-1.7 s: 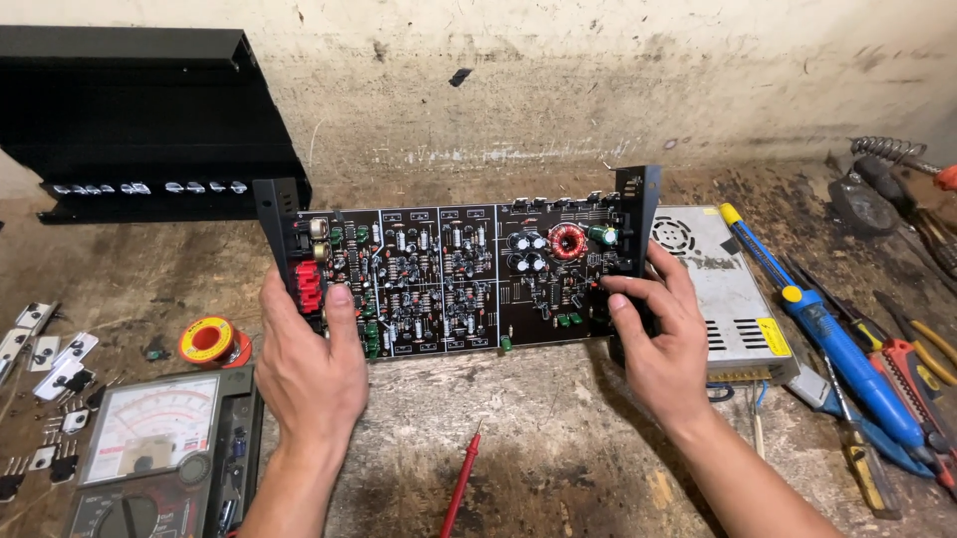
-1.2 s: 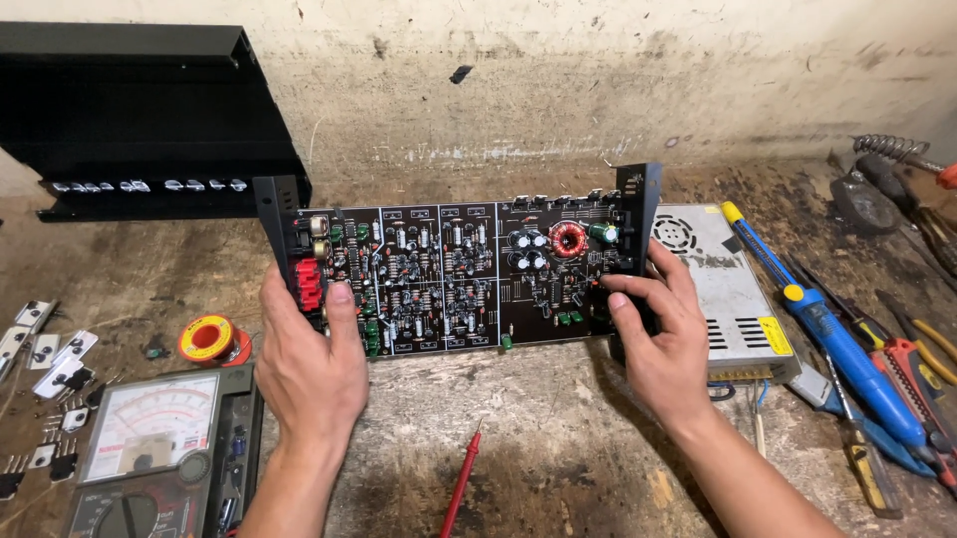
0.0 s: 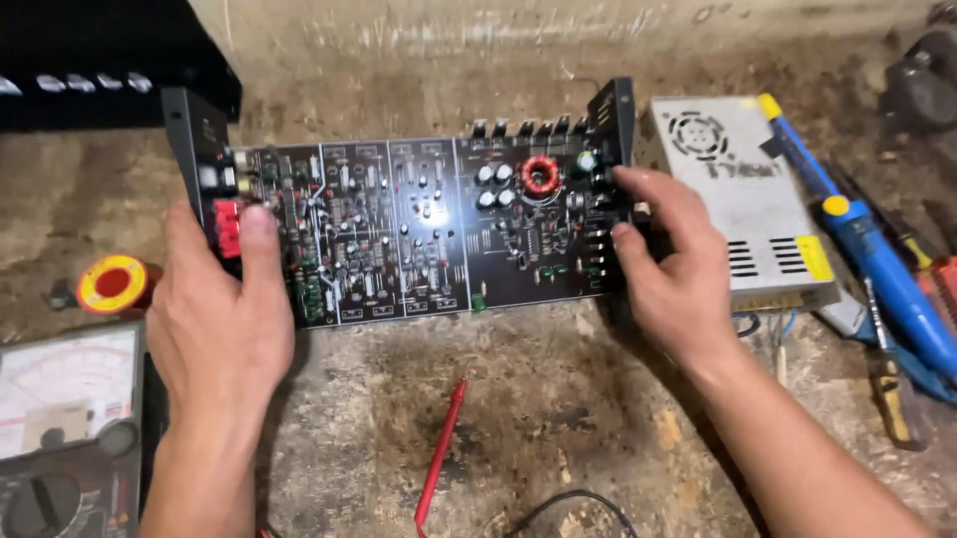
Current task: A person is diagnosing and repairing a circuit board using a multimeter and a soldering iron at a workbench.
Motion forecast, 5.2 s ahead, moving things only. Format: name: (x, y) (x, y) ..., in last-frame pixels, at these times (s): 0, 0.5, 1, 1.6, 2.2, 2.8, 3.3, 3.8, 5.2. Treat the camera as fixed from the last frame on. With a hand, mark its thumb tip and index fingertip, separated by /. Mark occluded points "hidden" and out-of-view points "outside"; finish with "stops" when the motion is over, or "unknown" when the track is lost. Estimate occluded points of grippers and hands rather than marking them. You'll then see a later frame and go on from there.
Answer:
amplifier circuit board with black end plates: (414, 224) (414, 229) (414, 228) (416, 230) (416, 230) (415, 231) (415, 230) (414, 231) (412, 194)
left hand: (251, 213)/(214, 206) (270, 210)/(183, 202) (273, 211)/(182, 198) (274, 211)/(186, 197) (275, 212)/(184, 195) (277, 212)/(187, 196) (277, 212)/(187, 196) (275, 212)/(185, 196) (173, 232)/(158, 199)
right hand: (624, 227)/(622, 175) (608, 232)/(602, 187) (606, 233)/(597, 198) (605, 234)/(595, 204) (605, 234)/(594, 204) (606, 235)/(597, 205) (604, 235)/(595, 204) (586, 252)/(583, 229) (583, 253)/(578, 236)

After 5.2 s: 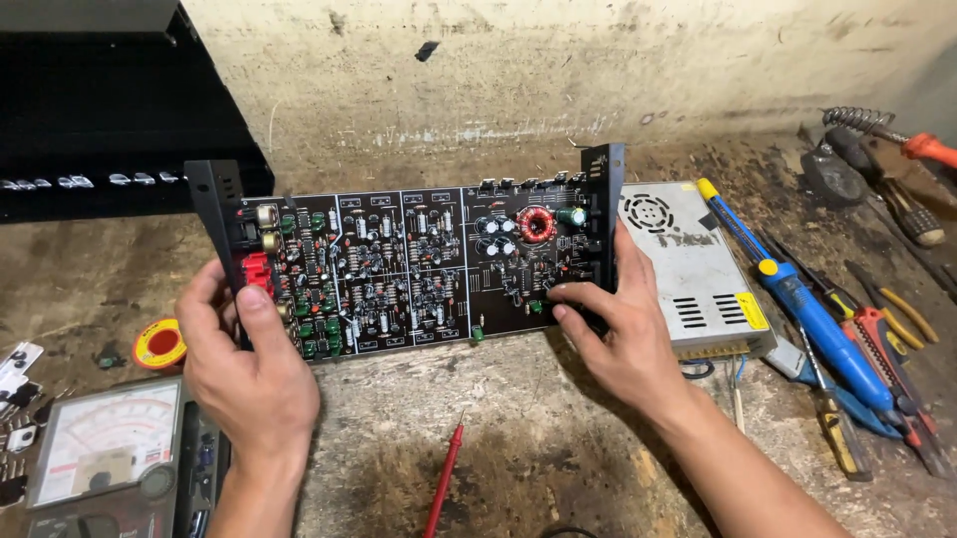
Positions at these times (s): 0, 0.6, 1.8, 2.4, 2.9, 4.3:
left hand: (247, 297)/(228, 273) (250, 298)/(229, 271) (259, 296)/(231, 267) (259, 297)/(233, 269) (262, 297)/(234, 267) (269, 290)/(229, 267)
right hand: (556, 310)/(552, 296) (557, 309)/(554, 290) (565, 309)/(573, 285) (562, 309)/(569, 282) stops

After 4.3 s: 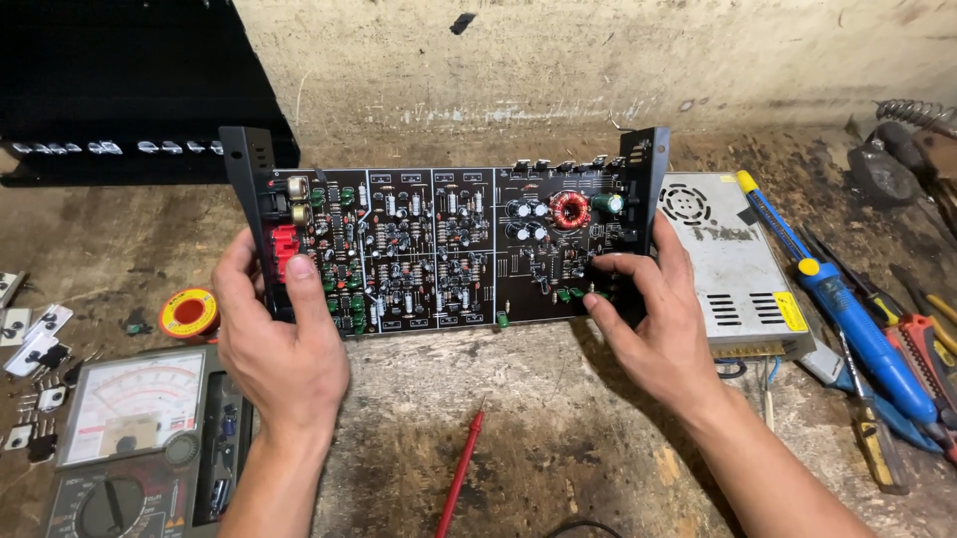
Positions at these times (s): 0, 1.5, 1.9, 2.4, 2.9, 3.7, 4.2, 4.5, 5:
right hand: (593, 300)/(599, 266) (598, 295)/(616, 244) (598, 293)/(617, 241) (597, 292)/(614, 242) (599, 291)/(604, 256) (603, 290)/(604, 262) (611, 287)/(604, 267) (608, 290)/(608, 258) (616, 288)/(622, 265)

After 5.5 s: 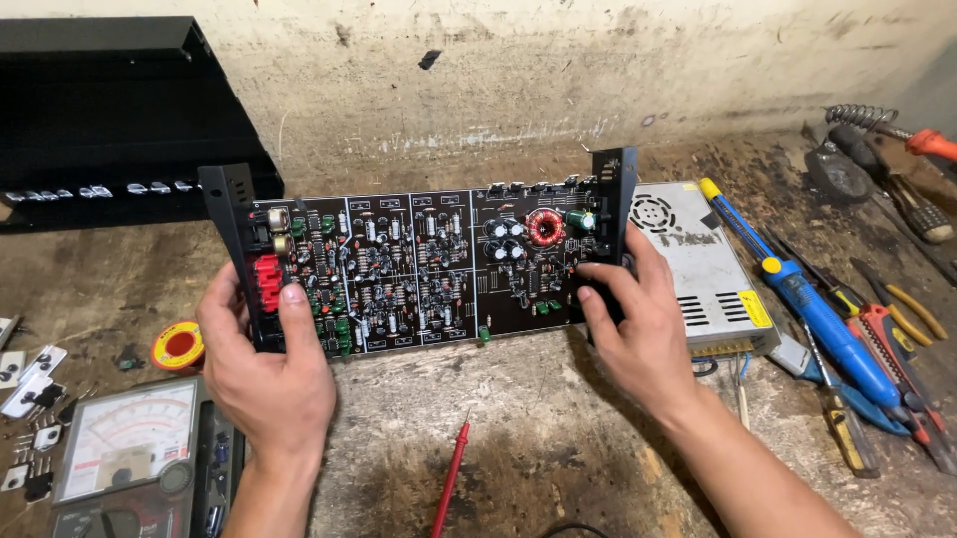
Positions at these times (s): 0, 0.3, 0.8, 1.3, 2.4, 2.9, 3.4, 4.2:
amplifier circuit board with black end plates: (426, 269) (427, 268) (408, 299) (400, 341) (402, 376) (401, 376) (399, 375) (408, 375)
left hand: (286, 293)/(246, 272) (284, 294)/(247, 271) (102, 393)/(145, 337) (50, 383)/(160, 303) (83, 344)/(120, 270) (93, 341)/(121, 279) (101, 345)/(130, 283) (64, 372)/(123, 342)
right hand: (586, 291)/(583, 270) (577, 297)/(576, 265) (639, 282)/(711, 236) (646, 244)/(617, 274) (591, 308)/(585, 310) (590, 309)/(585, 311) (590, 311)/(584, 313) (599, 291)/(588, 328)

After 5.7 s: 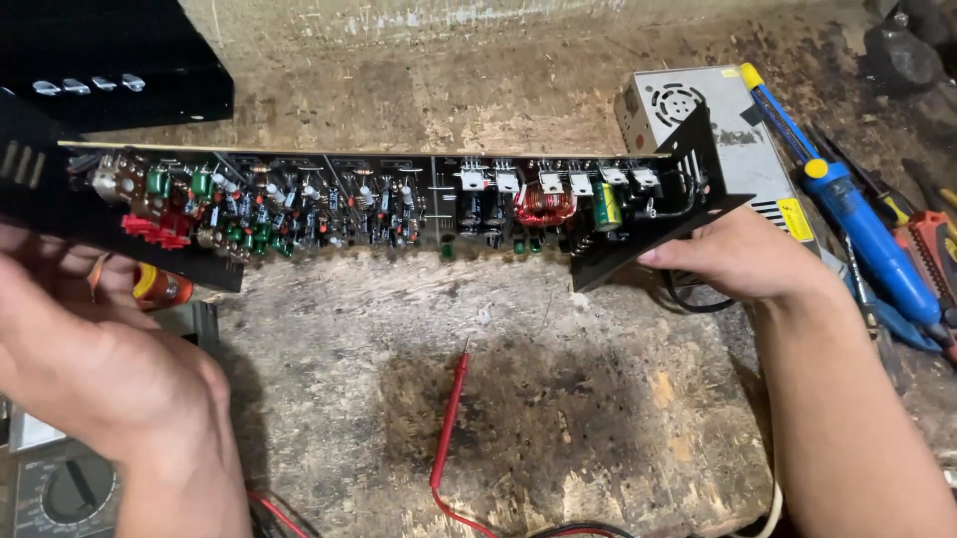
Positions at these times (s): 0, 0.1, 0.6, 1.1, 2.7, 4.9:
amplifier circuit board with black end plates: (374, 202) (375, 201) (364, 195) (378, 220) hidden (433, 319)
blue desoldering pump with yellow cap: (840, 202) (840, 202) (840, 202) hidden (834, 162) hidden
left hand: outside/(44, 257) outside/(44, 246) outside outside unknown
right hand: (648, 261)/(636, 244) (649, 260)/(637, 244) (647, 242)/(632, 211) (734, 168)/(679, 94) (892, 177)/(910, 155) unknown

